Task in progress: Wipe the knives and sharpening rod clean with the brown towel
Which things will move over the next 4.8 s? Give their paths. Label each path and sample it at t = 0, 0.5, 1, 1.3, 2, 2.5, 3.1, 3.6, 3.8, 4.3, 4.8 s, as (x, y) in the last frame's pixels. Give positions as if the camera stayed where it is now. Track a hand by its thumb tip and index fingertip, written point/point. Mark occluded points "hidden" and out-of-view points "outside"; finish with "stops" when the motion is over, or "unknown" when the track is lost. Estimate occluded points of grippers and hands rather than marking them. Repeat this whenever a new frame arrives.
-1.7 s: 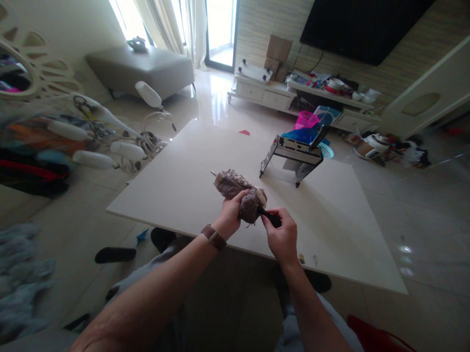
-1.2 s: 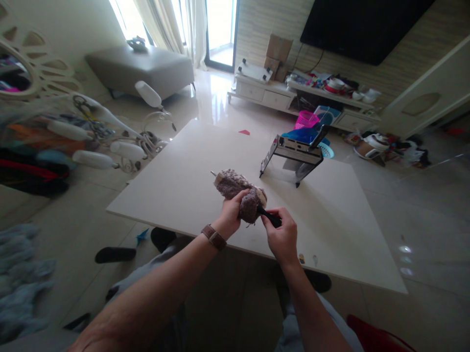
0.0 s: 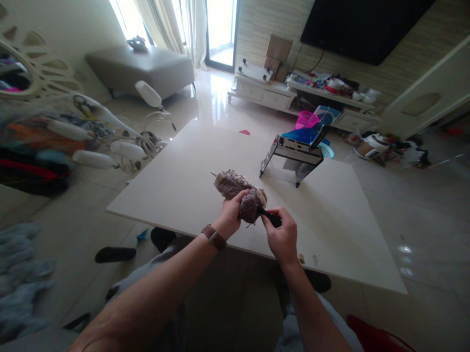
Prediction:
brown towel: (240, 193) (240, 193) (240, 193) (240, 193) (240, 193) (240, 193) (241, 193) (240, 193) (239, 191) (212, 178) (181, 164)

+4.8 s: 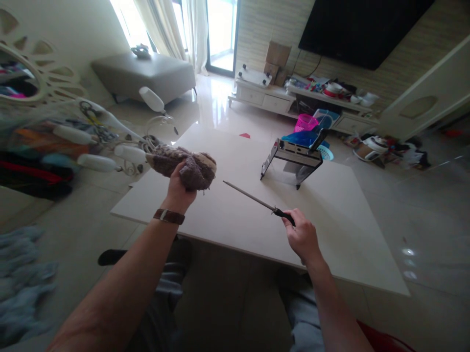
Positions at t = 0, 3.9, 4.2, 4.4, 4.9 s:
brown towel: (185, 167) (205, 181) (203, 186) (213, 190) (237, 189)
black-handled sharpening rod: (263, 203) (327, 234) stops
black-handled cleaver: (304, 168) hidden (267, 165) (267, 176) (250, 169)
left hand: (187, 159)/(194, 157) (178, 160)/(214, 158) (182, 169)/(205, 167) (197, 173)/(219, 172) (242, 182)/(244, 182)

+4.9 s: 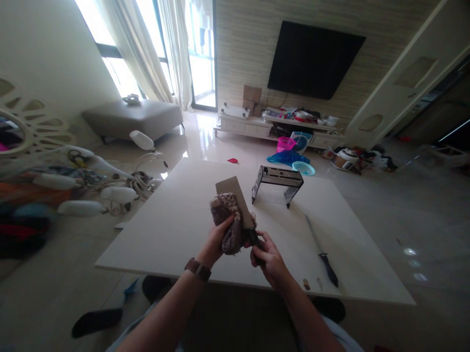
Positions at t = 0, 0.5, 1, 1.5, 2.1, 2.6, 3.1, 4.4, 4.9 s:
brown towel: (230, 221) (213, 215) (234, 227) (223, 217) (225, 218) (224, 216) (202, 205) (213, 211) (215, 213)
black-handled cleaver: (238, 205) (238, 221) (247, 217) (244, 220) (246, 222) (245, 219) (248, 215) (254, 215) (246, 220)
left hand: (233, 215)/(236, 213) (221, 210)/(219, 209) (241, 222)/(239, 219) (230, 212)/(228, 210) (232, 213)/(231, 212) (231, 212)/(229, 210) (205, 199)/(208, 195) (215, 203)/(223, 200) (222, 208)/(222, 204)
right hand: (251, 245)/(253, 235) (256, 245)/(257, 247) (263, 243)/(263, 246) (260, 243)/(260, 244) (262, 243)/(261, 246) (262, 242)/(262, 245) (275, 243)/(275, 244) (273, 250)/(273, 246) (268, 251)/(265, 247)

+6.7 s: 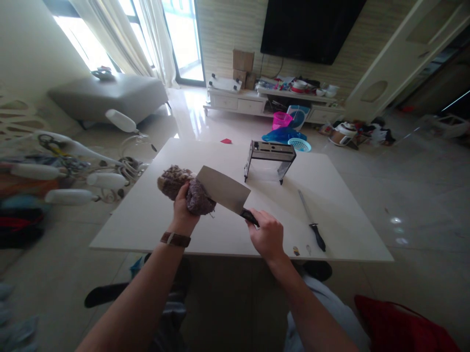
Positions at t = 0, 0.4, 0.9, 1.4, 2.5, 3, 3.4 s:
brown towel: (187, 189) (210, 197) (212, 196) (212, 201) (211, 195) (217, 200) (202, 191)
black-handled cleaver: (226, 192) (233, 182) (234, 179) (223, 187) (240, 176) (229, 183) (226, 194)
left hand: (190, 181)/(192, 175) (202, 184)/(213, 181) (195, 188)/(215, 183) (214, 190)/(220, 188) (204, 186)/(211, 181) (224, 197)/(228, 194) (209, 188)/(211, 185)
right hand: (248, 220)/(247, 210) (253, 213)/(254, 205) (250, 213)/(252, 205) (244, 223)/(240, 211) (262, 210)/(249, 212) (249, 213)/(241, 219) (248, 216)/(240, 224)

